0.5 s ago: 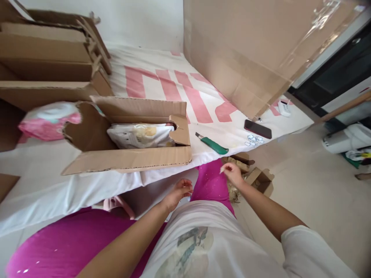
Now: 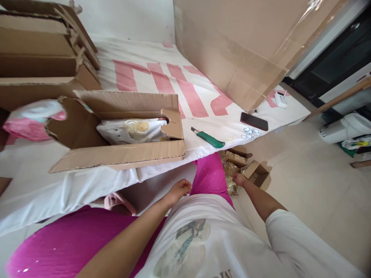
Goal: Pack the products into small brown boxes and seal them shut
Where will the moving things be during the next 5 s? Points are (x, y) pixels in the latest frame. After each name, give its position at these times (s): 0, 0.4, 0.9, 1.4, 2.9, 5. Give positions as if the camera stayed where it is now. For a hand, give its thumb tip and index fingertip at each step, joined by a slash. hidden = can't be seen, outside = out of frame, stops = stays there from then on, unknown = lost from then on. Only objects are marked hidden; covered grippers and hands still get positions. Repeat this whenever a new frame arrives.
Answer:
small open brown box: (123, 133) (123, 133) (123, 133) (123, 133) hidden outside
white and yellow packet: (132, 130) (132, 130) (132, 130) (132, 130) outside (163, 129)
right hand: (228, 176)/(229, 174) (225, 171)/(226, 168) (225, 181)/(226, 179) (241, 146)/(242, 149) (76, 115)/(96, 101) (171, 116)/(174, 108)

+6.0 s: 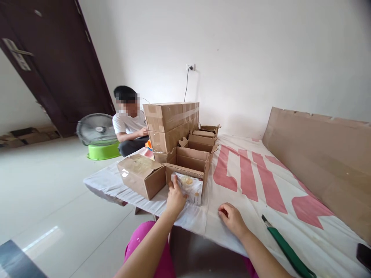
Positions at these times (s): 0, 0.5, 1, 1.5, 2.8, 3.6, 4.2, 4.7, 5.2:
small open brown box: (188, 168) (193, 161) (199, 151) stops
white and yellow packet: (188, 188) (195, 179) (201, 164) stops
small taped brown box: (142, 175) (142, 175) (142, 175) (142, 175) (142, 175) (142, 175) (142, 175) (229, 183) (238, 207)
brown box with shiny tape: hidden (141, 143) (141, 143) (141, 143) (141, 143) (129, 166) (159, 181) (153, 181) (153, 181)
green utility knife: (288, 249) (288, 249) (288, 249) (288, 249) (288, 249) (288, 249) (288, 249) (288, 249) (283, 243)
left hand: (185, 194)/(174, 176) (191, 186)/(182, 169) (199, 169)/(192, 157) (192, 182)/(192, 170) (188, 184)/(190, 184) (139, 164)/(127, 161) (154, 194)/(153, 183) (221, 194)/(208, 167) (212, 215)/(210, 183)
right hand: (222, 213)/(220, 214) (222, 213)/(219, 214) (221, 212)/(219, 215) (220, 212)/(219, 214) (220, 210)/(219, 212) (221, 209)/(219, 210) (220, 211)/(218, 212) (220, 209)/(218, 210) (272, 240)/(273, 236)

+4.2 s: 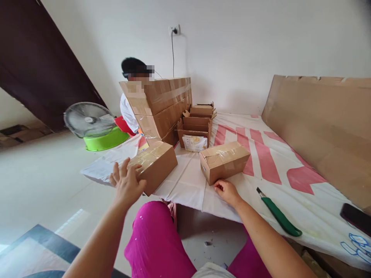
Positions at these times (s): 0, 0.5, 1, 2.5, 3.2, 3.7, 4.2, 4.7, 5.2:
small taped brown box: (225, 161) (225, 162) (234, 184) (231, 183) (231, 186) (237, 182) (236, 181) (236, 180) (233, 179)
green utility knife: (279, 214) (279, 214) (274, 208) (261, 171) (286, 209) stops
left hand: (146, 179)/(144, 168) (216, 173)/(201, 148) (207, 192)/(203, 163) (205, 169)/(204, 168) (200, 187)/(208, 193) (203, 181)/(203, 171) (205, 179)/(203, 178) (208, 176)/(204, 175) (208, 174)/(203, 171)
right hand: (216, 187)/(214, 188) (216, 185)/(214, 186) (264, 207)/(265, 204) (262, 173)/(257, 168) (278, 194)/(273, 188) (251, 208)/(246, 192) (251, 210)/(246, 193) stops

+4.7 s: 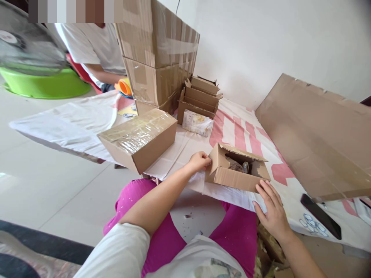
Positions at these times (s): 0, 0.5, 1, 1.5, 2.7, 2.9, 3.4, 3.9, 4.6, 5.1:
left hand: (212, 161)/(208, 160) (213, 159)/(207, 156) (211, 165)/(211, 156) (209, 164)/(208, 162) (230, 218)/(227, 218) (230, 218)/(228, 218) (214, 157)/(210, 160) (227, 179)/(235, 176) (220, 170)/(223, 161) (215, 167)/(223, 157)
right hand: (255, 200)/(256, 185) (255, 199)/(256, 184) (253, 198)/(256, 184) (253, 198)/(256, 184) (306, 221)/(309, 234) (304, 222)/(306, 234) (313, 203)/(304, 201) (235, 171)/(231, 164) (246, 164)/(247, 155) (240, 169)/(239, 171)

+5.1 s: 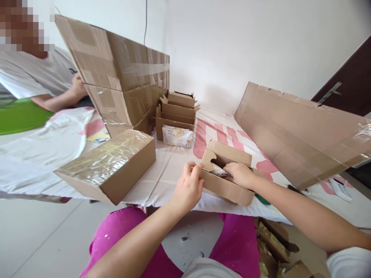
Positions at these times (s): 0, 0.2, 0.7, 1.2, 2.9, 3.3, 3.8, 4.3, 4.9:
small taped brown box: (227, 175) (225, 170) (210, 162) (195, 148) (195, 148) (195, 148) (188, 148) (188, 148) (205, 153)
blue cartoon snack packet: (220, 171) (222, 163) (240, 145) (232, 197) (232, 160) (212, 179) (205, 179) (208, 180) (204, 186)
left hand: (199, 179)/(204, 166) (198, 178)/(200, 163) (186, 168)/(184, 150) (212, 186)/(212, 174) (227, 160)/(223, 155) (209, 183)/(205, 176) (201, 181)/(199, 172) (199, 183)/(198, 174) (186, 186)/(198, 181)
right hand: (225, 175)/(225, 177) (229, 166)/(230, 168) (251, 158)/(252, 162) (240, 200)/(243, 189) (239, 158)/(238, 157) (228, 164)/(223, 160) (206, 154)/(208, 155) (210, 157)/(219, 139) (231, 168)/(227, 165)

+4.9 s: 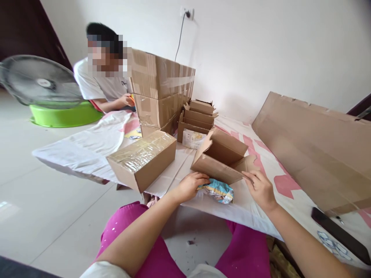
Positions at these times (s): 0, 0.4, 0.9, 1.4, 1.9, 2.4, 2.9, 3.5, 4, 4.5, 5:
small taped brown box: (221, 157) (221, 161) (217, 158) (213, 157) (213, 154) (219, 154) (221, 152) (217, 153) (219, 154) (224, 154) (224, 153)
blue cartoon snack packet: (217, 190) (214, 197) (218, 200) (212, 197) stops
left hand: (199, 187)/(211, 184) (204, 201)/(208, 191) (206, 195)/(208, 189) (199, 154)/(201, 146) (204, 155)/(205, 154) (207, 156)/(206, 148) (207, 155)/(206, 145) (208, 158)/(207, 142) (206, 157)/(209, 148) (210, 174)/(207, 170) (218, 168)/(218, 167)
right hand: (246, 176)/(241, 173) (244, 170)/(242, 171) (237, 167)/(241, 163) (218, 175)/(217, 177) (214, 168)/(216, 169) (218, 170)/(218, 173) (217, 169)/(220, 166) (219, 161)/(217, 163) (260, 134)/(263, 135) (242, 135)/(236, 133) (236, 143)/(230, 136)

